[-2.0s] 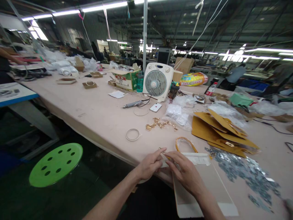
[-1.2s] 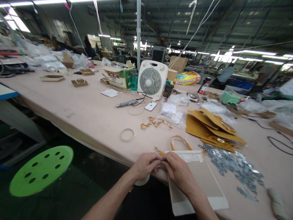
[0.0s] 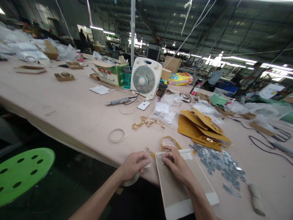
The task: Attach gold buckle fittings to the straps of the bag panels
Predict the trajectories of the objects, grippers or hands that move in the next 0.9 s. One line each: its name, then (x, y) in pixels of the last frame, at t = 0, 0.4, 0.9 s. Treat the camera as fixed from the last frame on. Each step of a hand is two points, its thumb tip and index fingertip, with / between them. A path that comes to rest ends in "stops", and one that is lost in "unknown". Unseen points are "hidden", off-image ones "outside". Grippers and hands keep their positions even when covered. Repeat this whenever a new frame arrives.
left hand: (149, 161)/(148, 164) (149, 161)/(148, 164) (144, 156)/(144, 158)
right hand: (164, 158)/(163, 161) (163, 157)/(161, 155) (164, 151)/(162, 150)

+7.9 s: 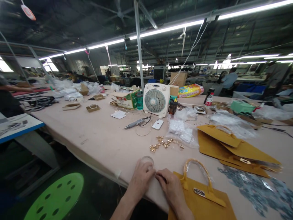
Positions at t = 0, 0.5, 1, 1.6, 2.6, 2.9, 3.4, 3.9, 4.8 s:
thin tape ring: (146, 163) (144, 165) (144, 166) hidden (128, 153) stops
small gold buckle fitting: hidden hidden hidden hidden hidden (162, 151) (178, 165) (179, 167) (179, 167)
left hand: (150, 174)/(156, 173) (156, 174)/(158, 174) (156, 172)/(157, 176) (137, 153)/(142, 148) (159, 147)/(159, 146) (164, 153)/(163, 149) (177, 171)/(178, 169) (175, 170)/(176, 171) (177, 170)/(176, 166)
right hand: (158, 176)/(155, 177) (160, 174)/(157, 175) (159, 178)/(155, 181) (170, 169)/(170, 169) (173, 169)/(172, 168) (180, 166)/(179, 165) (187, 166)/(185, 162) (183, 166)/(179, 160) (186, 166)/(182, 162)

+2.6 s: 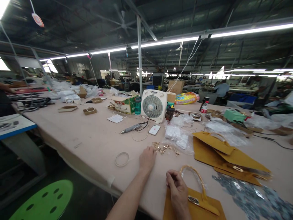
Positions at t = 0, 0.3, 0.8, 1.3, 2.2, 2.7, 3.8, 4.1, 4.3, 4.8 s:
small gold buckle fitting: hidden (158, 156) (173, 171) (174, 173) (174, 174) (169, 172) (172, 176) (175, 177) (173, 176) (169, 171)
left hand: (155, 152)/(155, 151) (159, 159)/(159, 154) (171, 178)/(173, 175) (170, 177)/(171, 178) (172, 177)/(171, 172) (169, 175)/(169, 170) (173, 180)/(172, 171) (175, 183)/(175, 174) (174, 181)/(173, 172) (169, 174)/(172, 170)
right hand: (167, 175)/(167, 174) (175, 172)/(174, 171) (181, 172)/(180, 168) (178, 172)/(174, 166) (180, 172)/(177, 168) (172, 173)/(170, 170) (175, 173)/(171, 173) (176, 173)/(171, 172) (176, 174)/(171, 173) (170, 176)/(170, 173)

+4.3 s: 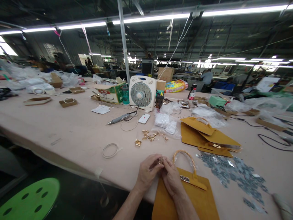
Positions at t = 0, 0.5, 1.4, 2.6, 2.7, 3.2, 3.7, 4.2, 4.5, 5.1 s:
small gold buckle fitting: (161, 161) (157, 157) (158, 158) (159, 159) (158, 158) (157, 157) (158, 158) (163, 156) (165, 159) (205, 172)
left hand: (162, 165)/(161, 157) (157, 160)/(160, 155) (156, 159)/(159, 157) (160, 162)/(161, 158) (159, 161)/(159, 156) (157, 160)/(158, 156) (156, 159)/(156, 156) (158, 161)/(161, 157) (159, 161)/(159, 152) (196, 204)/(195, 183)
right hand: (163, 159)/(159, 159) (158, 161)/(158, 158) (160, 160)/(159, 157) (162, 158)/(160, 160) (163, 158)/(161, 157) (161, 160)/(159, 159) (162, 161)/(159, 161) (164, 158)/(160, 156) (166, 162)/(167, 155) (208, 175)/(207, 170)

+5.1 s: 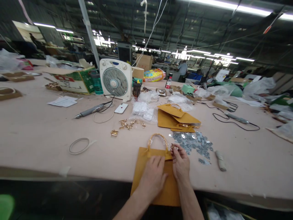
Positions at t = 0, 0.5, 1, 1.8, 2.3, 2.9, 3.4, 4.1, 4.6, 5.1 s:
mustard bag panel with handle: (157, 175) (157, 175) (157, 175) (157, 175) (158, 175) (158, 176) (157, 176) (157, 175) (158, 171) (156, 162)
small gold buckle fitting: (173, 147) (164, 153) (161, 155) (160, 155) (161, 155) (160, 156) (159, 155) stops
left hand: (165, 173)/(165, 158) (169, 178)/(174, 172) (169, 179)/(173, 175) (142, 159)/(138, 147) (152, 150)/(152, 151) (152, 154)/(152, 150) (152, 154)/(153, 150) (152, 154)/(153, 151) (151, 158)/(146, 144) (148, 151)/(143, 157)
right hand: (175, 148)/(175, 145) (166, 155)/(164, 153) (163, 155)/(161, 154) (162, 158)/(158, 155) (163, 158)/(160, 154) (163, 158)/(158, 154) (162, 158)/(158, 155) (164, 163)/(156, 153) (164, 164)/(155, 155) (160, 153)/(158, 145)

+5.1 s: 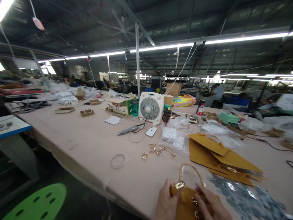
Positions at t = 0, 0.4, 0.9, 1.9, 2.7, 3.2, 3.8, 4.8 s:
mustard bag panel with handle: (192, 210) (187, 202) (183, 193) outside (190, 217) (191, 218) (192, 219) (182, 203)
small gold buckle fitting: (194, 200) (189, 197) (187, 191) (185, 189) hidden hidden hidden (182, 190)
small gold buckle fitting: hidden hidden hidden (176, 163) (173, 186) (174, 189) (172, 187) hidden
left hand: (182, 189)/(176, 195) (167, 176)/(175, 176) (160, 172)/(167, 171) (156, 169)/(168, 169) (155, 170)/(168, 171) (157, 172)/(168, 172) (162, 175)/(168, 174) (152, 171)/(164, 168)
right hand: (197, 199)/(194, 186) (166, 155)/(163, 151) (152, 152)/(149, 154) (177, 167)/(175, 164) (176, 193)/(171, 185) (174, 193)/(173, 187) (173, 192)/(171, 187) (153, 168)/(151, 164)

